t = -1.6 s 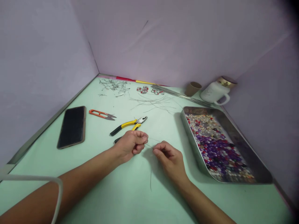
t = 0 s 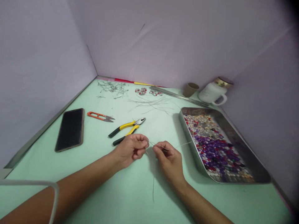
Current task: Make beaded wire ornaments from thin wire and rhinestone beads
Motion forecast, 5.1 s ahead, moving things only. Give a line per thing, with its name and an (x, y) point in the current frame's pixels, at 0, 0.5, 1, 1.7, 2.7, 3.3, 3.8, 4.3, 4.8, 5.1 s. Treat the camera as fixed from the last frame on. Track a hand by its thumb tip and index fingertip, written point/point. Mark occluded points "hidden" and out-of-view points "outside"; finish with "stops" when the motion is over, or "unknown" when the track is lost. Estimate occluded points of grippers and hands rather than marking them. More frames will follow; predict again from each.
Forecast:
thin wire ornament piece: (152, 144) (151, 144) (150, 147) (151, 149) (147, 148) (152, 156) (150, 150) (150, 153) (151, 151) (151, 151)
left hand: (149, 143)/(146, 142) (149, 140)/(148, 138) (150, 142)/(148, 142) (149, 145)/(148, 147) (146, 142)/(145, 144) (152, 153)/(151, 155) (150, 149)/(148, 145) (153, 150)/(150, 151) stops
right hand: (155, 147)/(155, 150) (154, 147)/(154, 151) (152, 150)/(153, 155) (151, 152)/(153, 157) (188, 140)/(185, 135) (152, 156)/(151, 152) (153, 151)/(152, 152) (152, 153)/(151, 155) (153, 150)/(153, 152) (153, 150)/(151, 148)

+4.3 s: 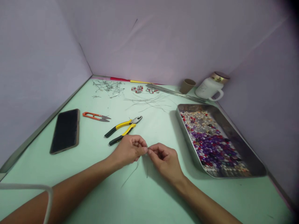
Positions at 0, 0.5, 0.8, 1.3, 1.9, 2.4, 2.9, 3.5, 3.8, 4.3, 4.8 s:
thin wire ornament piece: (147, 152) (148, 149) (147, 149) (149, 145) (151, 143) (154, 142) (154, 145) (149, 145) stops
left hand: (149, 149)/(146, 150) (148, 149)/(147, 150) (148, 149)/(147, 151) (147, 146)/(147, 144) (149, 151)/(148, 159) (151, 153)/(150, 160) (152, 155)/(149, 163) (149, 147)/(150, 152) (146, 147)/(148, 151) (146, 145)/(148, 147) (147, 146)/(148, 149)
right hand: (149, 151)/(148, 154) (150, 148)/(149, 151) (150, 148)/(147, 147) (151, 142)/(152, 145) (155, 138)/(155, 140) (156, 138)/(154, 134) (156, 137)/(155, 139) (151, 141)/(150, 145) stops

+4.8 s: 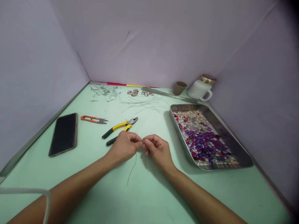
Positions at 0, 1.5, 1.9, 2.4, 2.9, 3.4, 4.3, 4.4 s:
thin wire ornament piece: (143, 144) (153, 127) (152, 123) (152, 125) (150, 127) stops
yellow and black pliers: (122, 128) (132, 139) (132, 136) (135, 137) (133, 136) stops
left hand: (142, 144)/(143, 147) (117, 153)/(132, 143) (119, 158)/(141, 138) (122, 160)/(144, 139) (122, 159)/(145, 139) (114, 161)/(137, 145) (115, 158)/(133, 150) (116, 158)/(134, 149)
right hand: (145, 140)/(144, 142) (153, 126)/(152, 128) (153, 122)/(153, 122) (153, 123)/(155, 124) (151, 125)/(156, 129) (151, 127)/(162, 133) (148, 125)/(148, 125) (147, 126)/(148, 131)

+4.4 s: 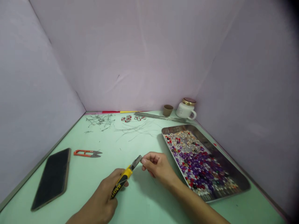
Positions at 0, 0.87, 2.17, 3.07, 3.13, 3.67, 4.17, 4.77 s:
thin wire ornament piece: (142, 160) (144, 160) (143, 161) (142, 162) (142, 162) (143, 158) (144, 158) (147, 152)
left hand: (110, 203)/(129, 188) (111, 204)/(134, 170) (110, 210)/(133, 180) (112, 206)/(133, 183) (112, 205)/(133, 184) (109, 206)/(132, 174) (109, 206)/(131, 172) (108, 200)/(127, 175)
right hand: (140, 159)/(142, 163) (143, 157)/(143, 164) (144, 161)/(143, 167) (145, 163)/(143, 168) (145, 163)/(143, 168) (144, 157)/(144, 162) (144, 159)/(143, 163) (146, 153)/(147, 155)

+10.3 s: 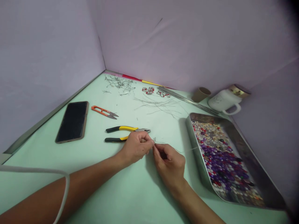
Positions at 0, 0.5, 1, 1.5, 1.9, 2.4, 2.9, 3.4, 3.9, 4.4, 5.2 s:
thin wire ornament piece: (154, 142) (155, 142) (154, 141) (155, 141) (155, 142) (153, 142) (153, 141) (155, 142) (155, 142) (157, 139) (164, 154)
left hand: (152, 143)/(151, 146) (153, 143)/(151, 147) (153, 141)/(150, 145) (152, 143)/(150, 147) (153, 143)/(150, 147) (152, 140)/(149, 144) (151, 138)/(149, 142) (153, 142)/(152, 145) (153, 142)/(150, 146) (155, 139)/(152, 144) (163, 151)/(160, 159)
right hand: (156, 147)/(153, 147) (156, 147)/(154, 147) (156, 147)/(154, 149) (157, 146)/(155, 148) (157, 146)/(155, 149) (155, 146)/(154, 148) (155, 147)/(154, 149) (155, 146)/(154, 146) (156, 146)/(156, 148) (167, 145)/(167, 145) (166, 153)/(162, 147)

